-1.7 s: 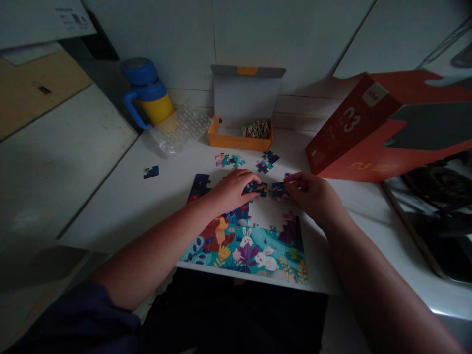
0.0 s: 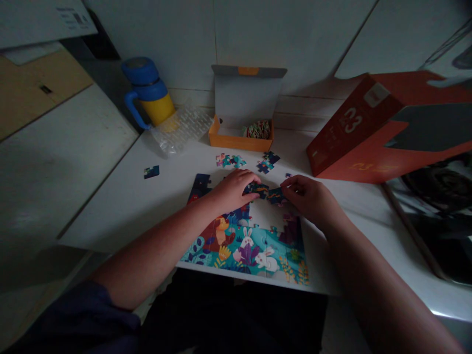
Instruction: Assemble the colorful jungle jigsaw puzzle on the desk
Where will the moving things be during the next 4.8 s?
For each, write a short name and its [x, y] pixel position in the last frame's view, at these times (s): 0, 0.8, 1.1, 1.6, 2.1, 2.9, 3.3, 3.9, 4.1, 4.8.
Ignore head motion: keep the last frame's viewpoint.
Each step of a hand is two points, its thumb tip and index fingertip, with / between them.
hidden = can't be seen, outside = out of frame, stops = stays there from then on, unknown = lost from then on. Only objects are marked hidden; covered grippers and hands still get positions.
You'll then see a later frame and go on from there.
navy puzzle piece with yellow streak: [276, 196] [273, 210] [274, 221] [274, 221] [274, 221] [274, 221] [274, 221] [275, 220] [274, 223] [274, 187]
left hand: [257, 196]/[260, 186] [257, 196]/[260, 187] [252, 193]/[260, 186] [248, 193]/[259, 184] [249, 193]/[259, 185] [247, 191]/[248, 188] [247, 191]/[248, 190] [250, 192]/[251, 190] stops
right hand: [280, 191]/[281, 189] [276, 201]/[275, 200] [272, 198]/[274, 196] [261, 197]/[264, 187] [262, 194]/[261, 184] [260, 194]/[263, 184] [261, 193]/[262, 183] [277, 224]/[280, 207] [278, 230]/[277, 215] [274, 185]/[278, 181]

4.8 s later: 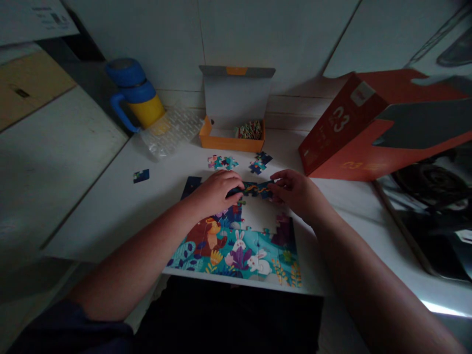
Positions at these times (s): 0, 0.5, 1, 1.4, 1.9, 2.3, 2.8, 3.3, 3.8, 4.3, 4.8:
pink and teal puzzle piece: [215, 161] [215, 161] [215, 161] [215, 161] [215, 161] [213, 163] [209, 164] [246, 187] [252, 190] [264, 219] [265, 224]
left hand: [242, 194]/[244, 191] [242, 195]/[244, 191] [241, 195]/[243, 190] [242, 195]/[243, 191] [215, 173]/[219, 165] [210, 169]/[213, 163] [210, 171]/[210, 157] [243, 192]/[244, 180] [244, 192]/[247, 186] [242, 195]/[243, 196] [242, 196]/[243, 199]
right hand: [266, 186]/[271, 182] [265, 186]/[268, 182] [262, 188]/[267, 185] [272, 184]/[275, 183] [275, 182]/[277, 184] [275, 183]/[276, 185] [274, 184]/[275, 185] [257, 198]/[259, 191] [258, 198]/[259, 191] [263, 215]/[264, 213] [264, 221]/[270, 220]

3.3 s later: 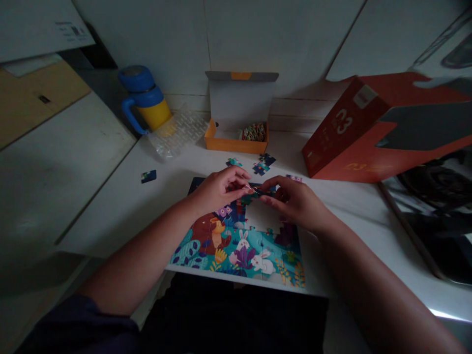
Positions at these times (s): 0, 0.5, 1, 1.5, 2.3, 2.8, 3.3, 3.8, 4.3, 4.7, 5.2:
pink and teal puzzle piece: [250, 187] [256, 190] [268, 218] [268, 224] stops
pink patterned puzzle piece: [294, 179] [294, 179] [294, 179] [294, 179] [294, 179] [294, 179] [294, 179] [294, 179] [297, 183] [296, 182] [283, 188]
left hand: [246, 192]/[247, 180] [248, 192]/[251, 186] [246, 195]/[247, 196] [246, 196]/[246, 199] [246, 197]/[246, 199] [246, 197]/[246, 199] [247, 197]/[246, 200] [246, 197]/[246, 199] [253, 207]/[255, 208] [266, 253]/[286, 235] [265, 238]/[270, 233]
right hand: [260, 198]/[262, 191] [261, 199]/[263, 192] [266, 215]/[267, 213] [267, 221]/[274, 221] [269, 225]/[270, 218] [272, 231]/[266, 218] [274, 229]/[266, 218] [275, 206]/[272, 204] [291, 188]/[295, 184] [290, 186]/[299, 182] [280, 187]/[285, 184]

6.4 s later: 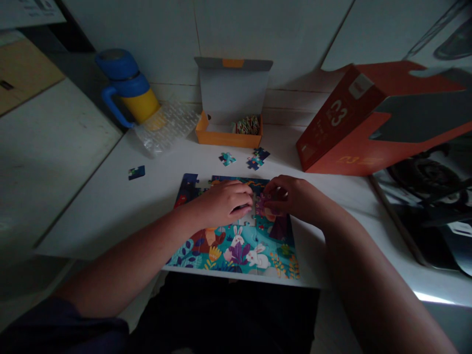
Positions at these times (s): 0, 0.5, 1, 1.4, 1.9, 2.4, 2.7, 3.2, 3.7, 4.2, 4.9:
left hand: [251, 209]/[250, 209] [250, 215]/[256, 206] [249, 216]/[256, 207] [250, 217]/[257, 207] [254, 222]/[261, 210] [255, 223]/[260, 210] [255, 223]/[260, 209] [256, 225]/[261, 209] [256, 225]/[261, 210] [251, 218]/[256, 205] [144, 181]/[141, 171]
right hand: [269, 205]/[267, 197] [265, 208]/[266, 199] [269, 207]/[266, 197] [268, 208]/[267, 199] [270, 193]/[270, 188] [273, 191]/[270, 190] [275, 189]/[273, 189] [273, 189]/[273, 189] [270, 198]/[270, 198] [266, 205]/[269, 202] [266, 196]/[271, 199]

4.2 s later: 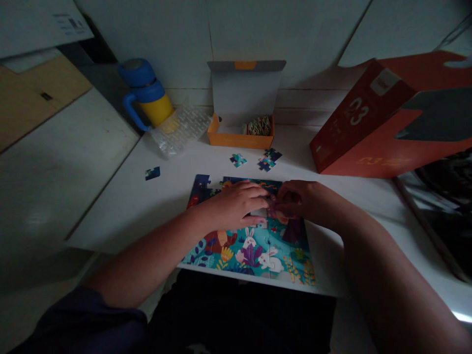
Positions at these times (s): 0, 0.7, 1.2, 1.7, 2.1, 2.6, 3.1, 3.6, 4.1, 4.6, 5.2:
dark blue corner puzzle piece: [152, 173] [156, 171] [154, 179] [196, 187] [258, 198] [291, 184] [296, 195] [293, 187] stops
purple patterned puzzle piece: hidden [226, 206] [226, 206] [226, 206] [226, 206] [226, 206] [225, 203] [232, 200] [236, 199] stops
left hand: [263, 220]/[268, 207] [159, 181]/[156, 172] [160, 179]/[145, 177] unknown
right hand: [279, 207]/[281, 204] [279, 197]/[284, 200] [288, 177]/[291, 190] [281, 184]/[287, 193] [266, 204]/[265, 193] [296, 183]/[296, 183] [302, 193]/[297, 190] [298, 184]/[291, 183] [290, 186]/[290, 181] [287, 188]/[287, 183] [288, 193]/[285, 184]

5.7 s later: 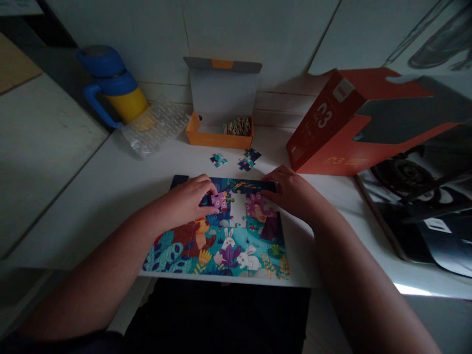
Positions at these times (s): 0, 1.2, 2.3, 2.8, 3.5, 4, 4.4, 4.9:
purple patterned puzzle piece: [219, 202] [235, 207] [271, 203] stops
left hand: [217, 209]/[215, 197] [234, 203]/[235, 195] [229, 201]/[229, 202] [231, 206]/[229, 209] [231, 208]/[228, 211] [223, 188]/[223, 181] [214, 170]/[207, 162] [218, 165]/[209, 159]
right hand: [263, 192]/[262, 183] [245, 211]/[247, 211] [275, 198]/[274, 193] [275, 200]/[272, 194] [271, 202]/[270, 197] [267, 194]/[269, 197] [265, 187]/[269, 191] [265, 187]/[269, 190]

